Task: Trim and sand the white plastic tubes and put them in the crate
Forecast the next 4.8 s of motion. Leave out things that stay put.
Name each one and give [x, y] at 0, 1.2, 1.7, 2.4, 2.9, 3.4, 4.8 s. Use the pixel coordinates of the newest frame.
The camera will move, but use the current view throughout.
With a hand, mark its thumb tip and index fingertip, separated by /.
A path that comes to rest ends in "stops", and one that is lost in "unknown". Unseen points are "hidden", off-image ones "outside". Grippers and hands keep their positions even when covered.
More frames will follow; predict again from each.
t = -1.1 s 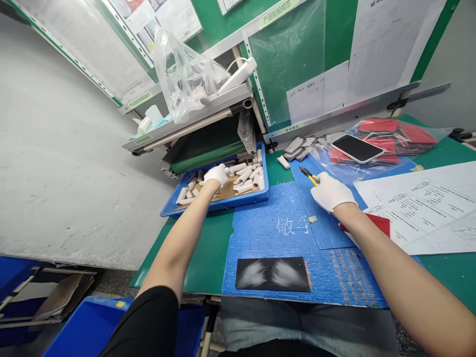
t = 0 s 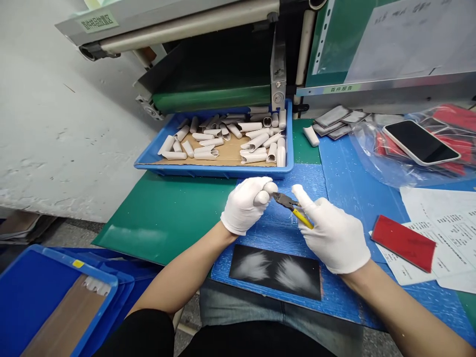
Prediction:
yellow-handled cutting pliers: [295, 208] [329, 191] stops
pair of white plastic tubes: [266, 193] [284, 217] [285, 238] [294, 206] [292, 207] [288, 210] [300, 213]
left hand: [272, 192]/[273, 182] [292, 213]/[286, 200] [307, 234]/[293, 201] [293, 212]/[296, 194] [292, 210]/[289, 196] [285, 196]/[287, 198] [283, 222]/[288, 200]
right hand: [307, 212]/[296, 187] [306, 191]/[308, 183] unknown

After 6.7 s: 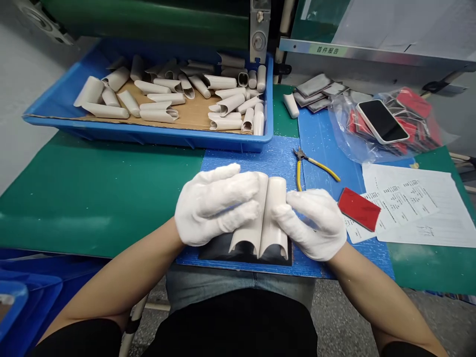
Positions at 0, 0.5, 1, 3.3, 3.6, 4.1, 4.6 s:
yellow-handled cutting pliers: [307, 163] [307, 163] [307, 163] [280, 176] [279, 179] [266, 192] [265, 194]
pair of white plastic tubes: [263, 215] [265, 210] [242, 165] hidden hidden hidden hidden
bunch of white plastic tubes: hidden hidden hidden [245, 170] [241, 162] [242, 159] [244, 159]
left hand: [248, 211]/[258, 202] [248, 203]/[262, 200] [240, 170]/[237, 160] [255, 171]/[250, 151] [251, 163]/[244, 146] [250, 158]/[236, 132] [252, 160]/[243, 133]
right hand: [270, 216]/[260, 208] [275, 205]/[259, 200] [282, 180]/[304, 155] [287, 178]/[282, 154] [287, 184]/[282, 158] [267, 198]/[274, 164] [266, 202]/[266, 172]

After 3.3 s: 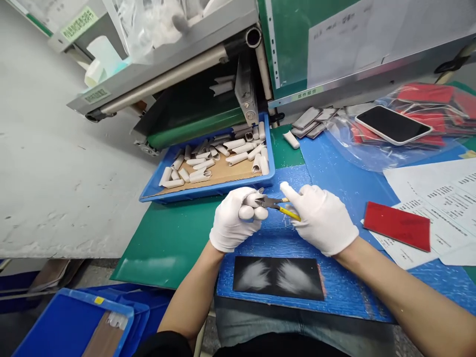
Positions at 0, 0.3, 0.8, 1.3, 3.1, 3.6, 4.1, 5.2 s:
yellow-handled cutting pliers: [282, 206] [281, 208] [269, 222] [272, 224] [306, 186] [305, 194] stops
bunch of white plastic tubes: [253, 206] [250, 201] [245, 201] [247, 200] [256, 207] [267, 217] [274, 215] [279, 211]
left hand: [261, 205]/[254, 192] [258, 199]/[249, 189] [253, 198]/[236, 185] [256, 198]/[240, 185] [269, 208]/[252, 189] [279, 221]/[261, 209] [279, 226]/[268, 190] [278, 218]/[277, 193]
right hand: [293, 206]/[283, 186] [294, 211]/[284, 189] [279, 227]/[275, 197] [279, 230]/[272, 204] [307, 193]/[318, 177] [277, 201]/[276, 188] [262, 220]/[269, 193] [272, 208]/[285, 186]

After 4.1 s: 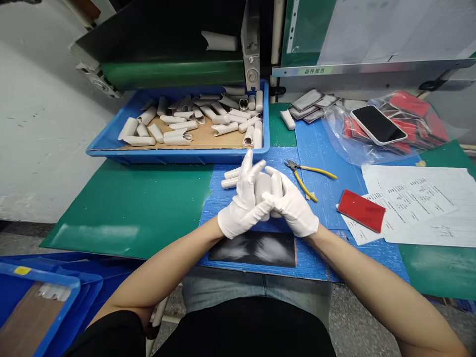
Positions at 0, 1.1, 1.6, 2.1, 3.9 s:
bunch of white plastic tubes: [267, 189] [271, 186] [263, 184] [263, 185] [295, 172]
left hand: [271, 200]/[265, 162] [271, 192]/[270, 169] [270, 187]/[265, 169] [265, 185]/[267, 171] [248, 185]/[280, 177]
right hand: [257, 191]/[262, 167] [265, 182]/[278, 163] [271, 183]/[277, 157] [273, 179]/[274, 166] [290, 171]/[284, 150]

